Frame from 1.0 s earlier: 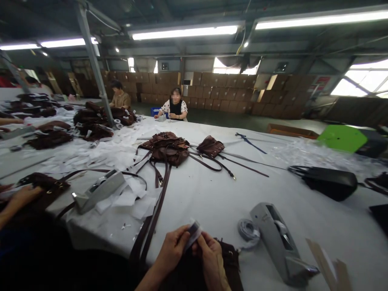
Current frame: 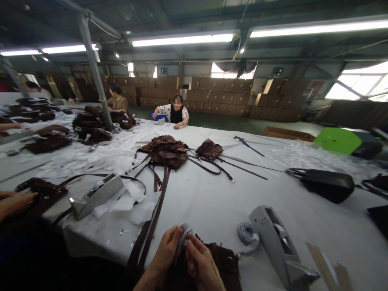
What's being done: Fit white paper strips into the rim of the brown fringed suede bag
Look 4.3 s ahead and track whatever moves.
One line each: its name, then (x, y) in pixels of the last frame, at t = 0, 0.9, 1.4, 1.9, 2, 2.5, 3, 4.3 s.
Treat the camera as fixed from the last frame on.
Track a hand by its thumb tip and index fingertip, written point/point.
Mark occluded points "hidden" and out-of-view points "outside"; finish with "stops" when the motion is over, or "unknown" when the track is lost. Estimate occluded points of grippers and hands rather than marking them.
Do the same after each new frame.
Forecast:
coiled gray wrapped strap: (183, 239) (189, 236) (187, 236) (185, 244) (184, 244) (188, 233) (186, 237) (183, 245)
left hand: (183, 228)/(182, 239) (190, 240)/(187, 249) (188, 239)/(188, 245) (181, 248)/(178, 232) (176, 250)/(174, 234) (189, 241)/(189, 231) (186, 238)/(183, 247) (180, 239)/(188, 245)
right hand: (187, 239)/(183, 237) (193, 237)/(190, 241) (191, 236)/(188, 235) (195, 232)/(192, 233) (193, 232)/(191, 234) (191, 235)/(188, 235) (191, 237)/(186, 239) (182, 253)/(175, 243)

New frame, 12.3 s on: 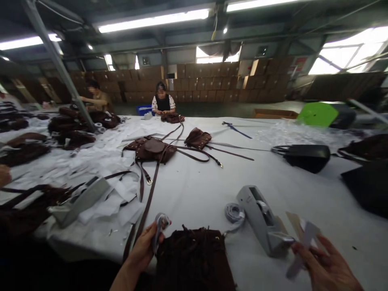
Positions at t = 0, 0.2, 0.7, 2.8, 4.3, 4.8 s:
coiled gray wrapped strap: (161, 226) (162, 225) (167, 229) hidden (172, 231) (170, 231)
white and tan paper strip: (303, 250) (246, 249) (187, 240) (298, 231) (178, 234) (177, 233)
right hand: (300, 243)/(311, 233) (248, 249)/(244, 243) (188, 234)/(189, 243) (301, 237)/(297, 230) (179, 237)/(178, 241) (178, 239)/(178, 238)

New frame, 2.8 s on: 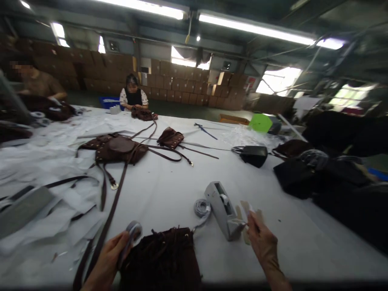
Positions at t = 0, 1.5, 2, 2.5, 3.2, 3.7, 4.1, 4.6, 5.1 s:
coiled gray wrapped strap: hidden (140, 235) (138, 237) (136, 238) (140, 246) (138, 251) (140, 250) (137, 250) (133, 252)
white and tan paper strip: (247, 213) (147, 237) (146, 237) (134, 230) (138, 232) (140, 233) (141, 231) (139, 237) (142, 242)
right hand: (249, 218)/(247, 212) (147, 241)/(147, 245) (146, 243)/(147, 242) (141, 237)/(145, 236) (149, 235)/(145, 236) (144, 234)/(144, 237) (148, 240)/(141, 232) (146, 247)/(133, 241) (147, 244)/(136, 242)

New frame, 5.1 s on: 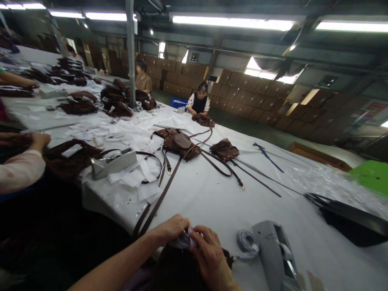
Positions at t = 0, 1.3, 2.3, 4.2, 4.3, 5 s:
coiled gray wrapped strap: (183, 241) (190, 239) (187, 240) (194, 235) (195, 238) (190, 242)
white and tan paper strip: (192, 238) (195, 223) (195, 231) (195, 232) (196, 235) (189, 239)
brown fringed suede bag: (182, 272) (182, 272) (182, 272) hidden (201, 272) (201, 276)
left hand: (191, 223)/(187, 232) (196, 238)/(198, 242) (196, 233)/(194, 244) (197, 231)/(193, 243) (198, 235)/(195, 246) (192, 240)/(191, 239)
right hand: (195, 242)/(188, 234) (196, 241)/(199, 215) (201, 235)/(193, 233) unknown

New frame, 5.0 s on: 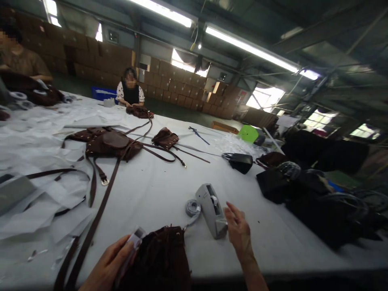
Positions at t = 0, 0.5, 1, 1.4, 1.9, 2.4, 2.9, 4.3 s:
coiled gray wrapped strap: (135, 242) (136, 241) (134, 241) (136, 241) (137, 239) (141, 235) (143, 235) (126, 233)
white and tan paper strip: (133, 240) (135, 240) (133, 238) (135, 238) (137, 236) (141, 234) (142, 236) (127, 231)
left hand: (133, 241)/(137, 238) (132, 241)/(134, 237) (131, 241)/(131, 236) (135, 238)/(136, 236) (136, 240)/(141, 238) (144, 234)/(148, 240) (145, 237)/(151, 239) (123, 228)/(129, 236)
right hand: (222, 210)/(220, 204) (224, 215)/(222, 218) (232, 231)/(230, 234) (229, 228)/(227, 231) (230, 233)/(230, 240) (165, 248)/(163, 253) (145, 235)/(147, 247) (148, 232)/(144, 237)

